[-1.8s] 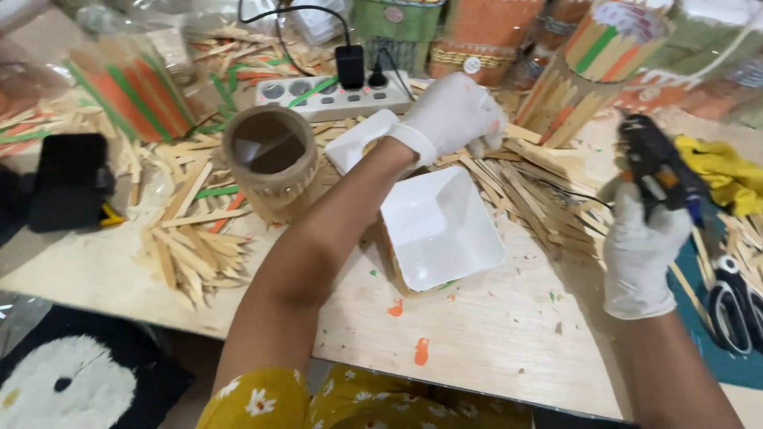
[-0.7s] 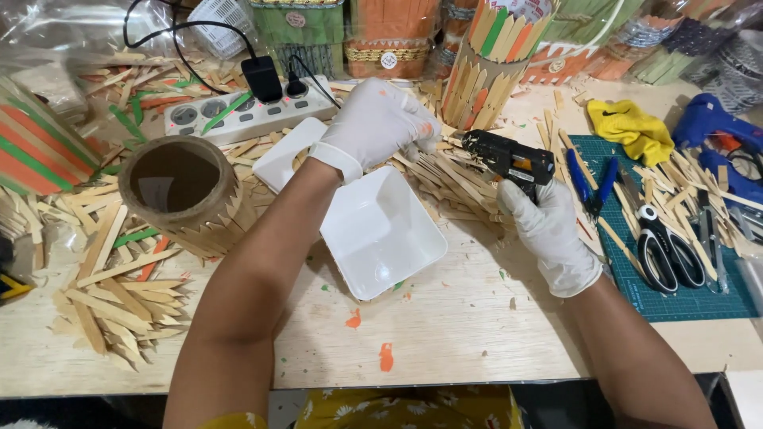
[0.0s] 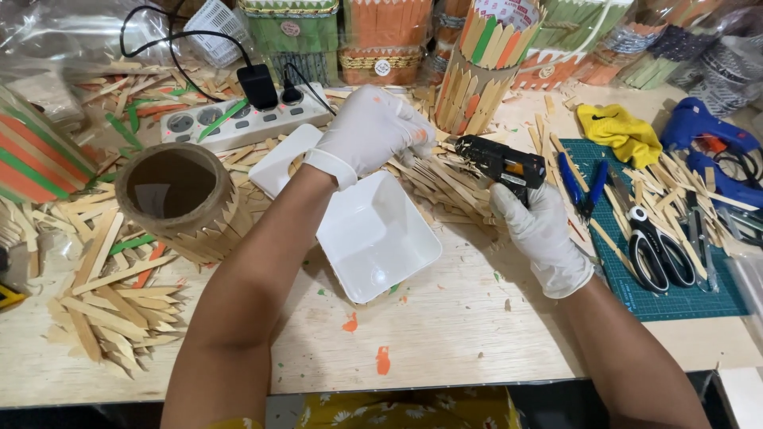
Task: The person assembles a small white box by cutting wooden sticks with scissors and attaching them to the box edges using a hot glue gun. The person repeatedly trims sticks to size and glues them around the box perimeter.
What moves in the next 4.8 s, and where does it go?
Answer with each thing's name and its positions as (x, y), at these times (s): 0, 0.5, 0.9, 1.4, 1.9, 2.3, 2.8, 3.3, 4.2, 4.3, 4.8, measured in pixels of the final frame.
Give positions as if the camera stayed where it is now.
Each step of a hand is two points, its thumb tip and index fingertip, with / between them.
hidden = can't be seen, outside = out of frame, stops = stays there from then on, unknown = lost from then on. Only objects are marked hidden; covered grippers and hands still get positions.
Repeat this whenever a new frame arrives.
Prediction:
black hot glue gun: (503, 164) (502, 164) (501, 164) (489, 167) (534, 143) (534, 153) stops
white plastic box with sticks glued on: (378, 238) (378, 238) (378, 238) (378, 238) (378, 238) (378, 238) (378, 238) (373, 226) (434, 251) (430, 246) (430, 246)
short wooden stick: (440, 144) (442, 145) (442, 145) (437, 144) (455, 151) (493, 184) (489, 191) (517, 172) (454, 285) (452, 279) (456, 286)
left hand: (431, 144)/(432, 135) (428, 143)/(434, 136) (431, 145)/(433, 135) (424, 141)/(427, 132) (432, 138)/(438, 133) (467, 182)/(472, 175) (488, 179)/(464, 165) (398, 289)/(389, 266) (461, 299)/(454, 281) (442, 293)/(436, 285) (436, 276)/(435, 277)
right hand: (488, 189)/(494, 195) (491, 189)/(494, 185) (487, 192)/(489, 187) (480, 189)/(499, 175) (533, 162)/(552, 152) (506, 179)/(490, 183) (497, 207)/(487, 203) (516, 207)/(519, 190) (486, 299)/(489, 298) (486, 295)/(490, 296) (481, 296)/(487, 289)

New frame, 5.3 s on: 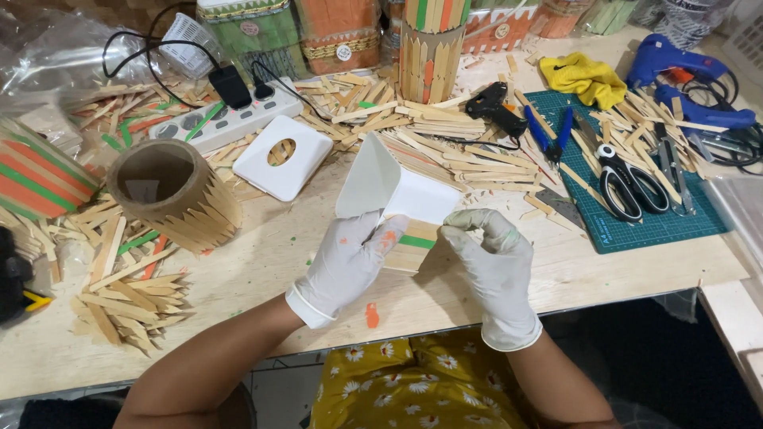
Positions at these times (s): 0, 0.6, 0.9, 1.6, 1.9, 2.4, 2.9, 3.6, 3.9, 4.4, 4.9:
white plastic box with sticks glued on: (397, 200) (395, 204) (392, 202) (351, 220) (355, 237) (378, 237) stops
pointed wooden stick: hidden hidden hidden hidden hidden hidden hidden (426, 148) (415, 138) (377, 123) (377, 117)
long wooden stick: (550, 212) (550, 212) (550, 212) (550, 212) (550, 212) (550, 212) (550, 212) (480, 158) (454, 137) (520, 193) (520, 193)
left hand: (401, 222)/(404, 223) (392, 227)/(397, 230) (372, 215)/(388, 228) (397, 259)/(377, 264) (401, 276)/(381, 286) (430, 232)/(403, 228) (359, 126)/(372, 126) (414, 146)/(414, 132) (412, 124)/(413, 132) (383, 110)/(381, 103) (374, 118)/(375, 114)
right hand: (441, 230)/(451, 219) (430, 235)/(446, 233) (438, 219)/(444, 230) (489, 205)/(492, 202) (528, 191)/(529, 181) (532, 183)/(524, 177) (481, 168)/(484, 153) (431, 159)/(433, 146) (444, 145)/(450, 135) (502, 116)/(509, 103) (603, 168)/(636, 194)

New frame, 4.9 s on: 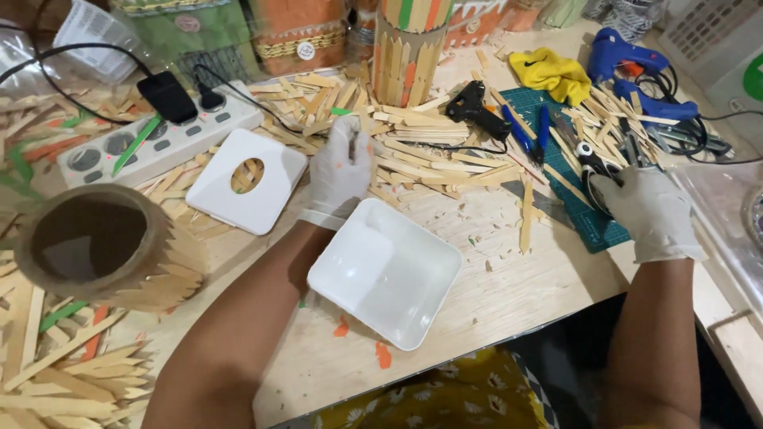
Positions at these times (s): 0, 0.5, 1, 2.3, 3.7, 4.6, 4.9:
black and white scissors: (595, 173) (635, 157) (423, 127) (426, 149) (434, 147) (428, 163) (428, 158)
pointed wooden stick: (364, 133) (370, 146) (358, 124) (399, 154) (369, 141) (386, 166) (395, 168)
left hand: (361, 135)/(361, 130) (367, 139)/(373, 136) (366, 124)/(356, 110) (404, 134)/(396, 117) (369, 124)/(385, 106) (417, 136)/(401, 117) (418, 140)/(408, 125)
right hand: (594, 174)/(622, 196) (648, 179)/(668, 189) (409, 161)/(421, 155) (425, 180)/(429, 185) (421, 172)/(436, 184) (426, 190)/(423, 189) (427, 191)/(421, 184)

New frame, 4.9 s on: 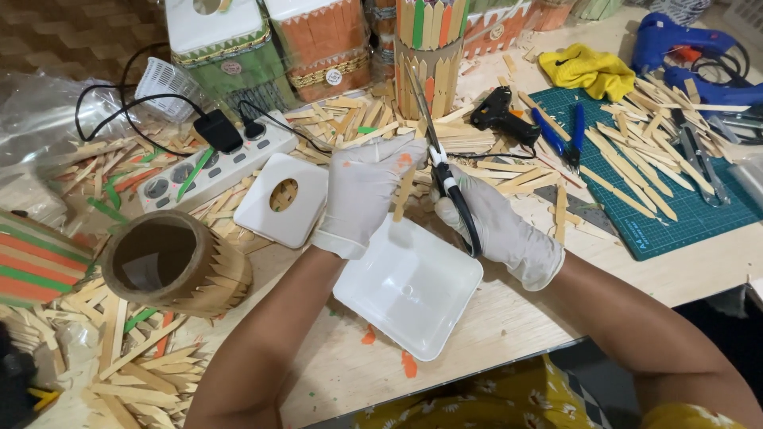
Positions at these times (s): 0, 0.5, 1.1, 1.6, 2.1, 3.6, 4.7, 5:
white plastic box with sticks glued on: (408, 287) (408, 287) (408, 287) (408, 287) (408, 287) (496, 299) (483, 301) (442, 242)
black and white scissors: (441, 167) (439, 168) (440, 168) (538, 126) (649, 164) (662, 173) stops
pointed wooden stick: (407, 179) (409, 182) (410, 176) (380, 157) (443, 189) (511, 300) (526, 317) (484, 238)
left hand: (427, 151)/(418, 138) (420, 156)/(416, 138) (427, 151)/(417, 135) (417, 136)/(409, 118) (443, 173)/(433, 170) (517, 314)/(512, 272) (469, 301)/(454, 347) (430, 241)/(435, 263)
right hand: (440, 200)/(437, 193) (440, 197)/(443, 201) (437, 196)/(450, 204) (514, 162)/(534, 159) (620, 176)/(650, 152) (560, 320)/(568, 308) (549, 328)/(549, 293) (610, 242)/(608, 217)

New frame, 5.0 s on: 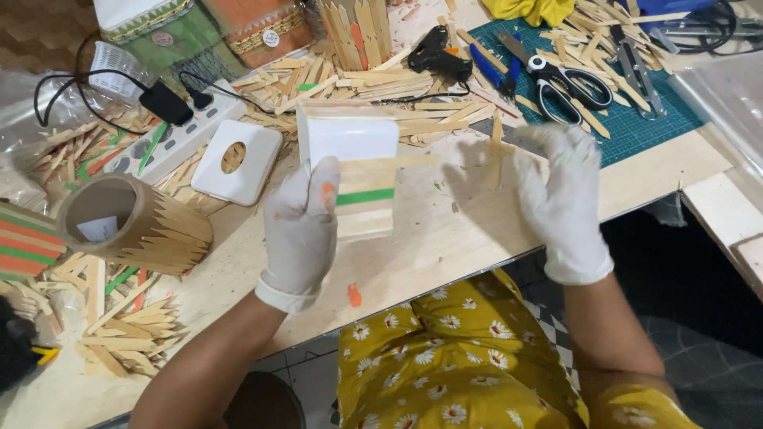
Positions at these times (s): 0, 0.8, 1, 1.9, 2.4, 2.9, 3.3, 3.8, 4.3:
white plastic box with sticks glued on: (349, 170) (326, 165) (321, 163) (320, 163) (319, 158) (301, 196) (266, 213) stops
black and white scissors: (556, 81) (554, 71) (562, 92) (414, 242) (423, 240) (472, 230) (482, 229) (445, 202) (430, 198)
pointed wooden stick: (389, 163) (357, 144) (353, 143) (361, 152) (365, 151) (374, 151) (382, 151) (401, 90) (402, 112)
left hand: (336, 170)/(347, 191) (304, 165)/(311, 193) (299, 167)/(296, 206) (306, 180)/(323, 188) (310, 181)/(306, 221) (343, 204)/(350, 219) (379, 182)/(311, 119) (366, 125)/(385, 144) (381, 137)/(381, 164)
right hand: (511, 154)/(515, 132) (567, 89)/(613, 94) (553, 135)/(550, 113) (428, 292)/(448, 295) (432, 279)/(456, 283) (472, 269)/(488, 270) (484, 262)/(499, 265) (443, 251)/(453, 237) (425, 265)/(425, 229)

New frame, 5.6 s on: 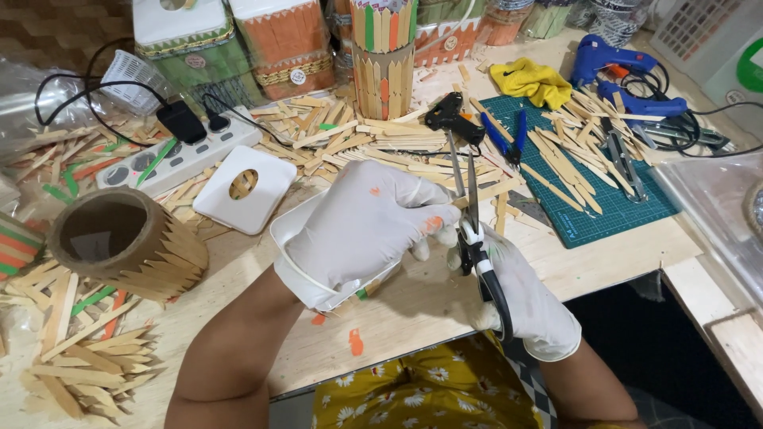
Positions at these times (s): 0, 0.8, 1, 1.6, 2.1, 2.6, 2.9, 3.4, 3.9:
black and white scissors: (475, 242) (473, 246) (472, 246) (473, 246) (475, 252) (475, 254) (473, 257) (470, 259) (460, 262)
pointed wooden stick: (479, 195) (470, 203) (469, 203) (474, 201) (474, 203) (475, 209) (472, 213) (459, 217) (450, 222)
left hand: (454, 211)/(448, 242) (455, 212)/(449, 245) (453, 212)/(448, 244) (457, 209)/(451, 241) (459, 217)/(453, 243) (459, 224)/(451, 251) (459, 225)/(453, 253) (457, 228)/(462, 235) (453, 229)/(451, 241)
right hand: (449, 303)/(446, 256) (449, 312)/(458, 277) (444, 313)/(446, 265) (442, 313)/(460, 276) (477, 301)/(461, 276) (476, 302)/(466, 286) (469, 298)/(464, 290) (470, 297)/(469, 305) (452, 294)/(467, 311)

